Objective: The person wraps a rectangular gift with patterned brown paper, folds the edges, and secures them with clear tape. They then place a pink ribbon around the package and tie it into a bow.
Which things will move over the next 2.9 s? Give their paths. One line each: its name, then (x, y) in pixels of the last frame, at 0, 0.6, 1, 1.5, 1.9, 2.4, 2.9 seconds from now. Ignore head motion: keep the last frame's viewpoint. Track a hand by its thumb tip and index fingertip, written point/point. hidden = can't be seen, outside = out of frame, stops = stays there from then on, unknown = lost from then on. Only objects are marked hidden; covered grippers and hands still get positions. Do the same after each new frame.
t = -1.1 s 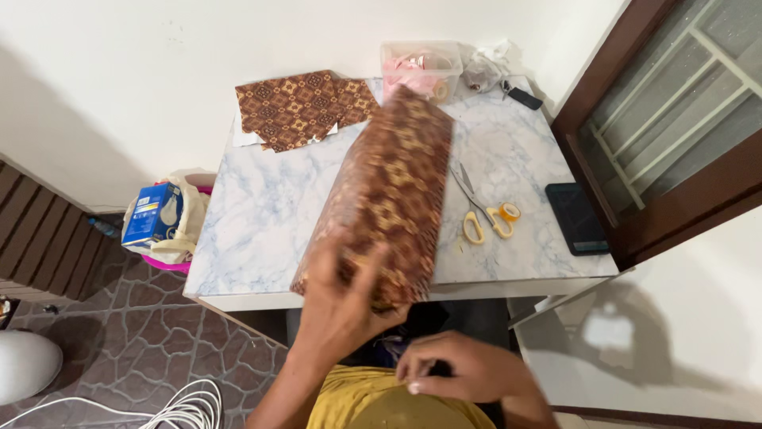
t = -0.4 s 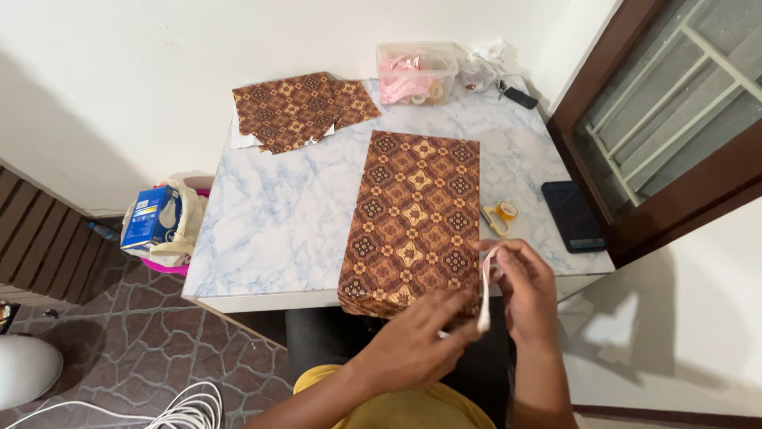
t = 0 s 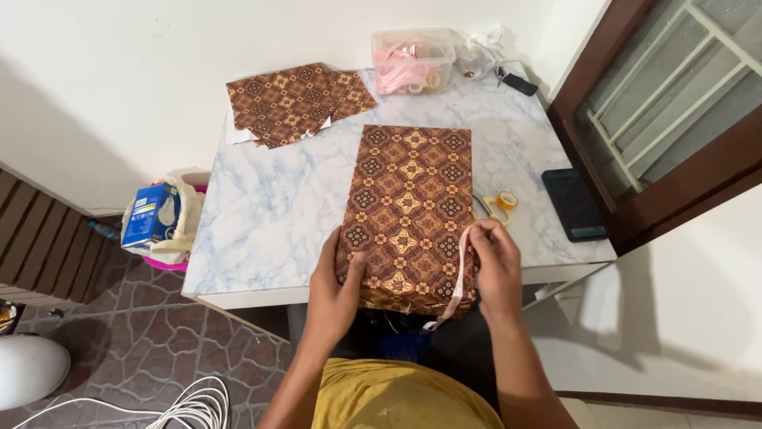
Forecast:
gift box wrapped in brown patterned paper: (410, 217) (388, 215) stops
pale pink ribbon strip: (460, 280) (420, 287) (414, 274) (408, 275) (408, 280) (412, 273) (405, 271)
left hand: (363, 255)/(331, 227) (399, 300)/(386, 247) (387, 282)/(392, 287) (378, 287)/(382, 277) (398, 290)/(396, 287) (393, 273)/(395, 270) (386, 281)/(378, 285)
right hand: (474, 232)/(467, 234) (431, 282)/(427, 279) (441, 273)/(438, 274) (432, 272)/(431, 271) (427, 280)/(427, 279) (427, 272)/(424, 274) (424, 267)/(426, 271)

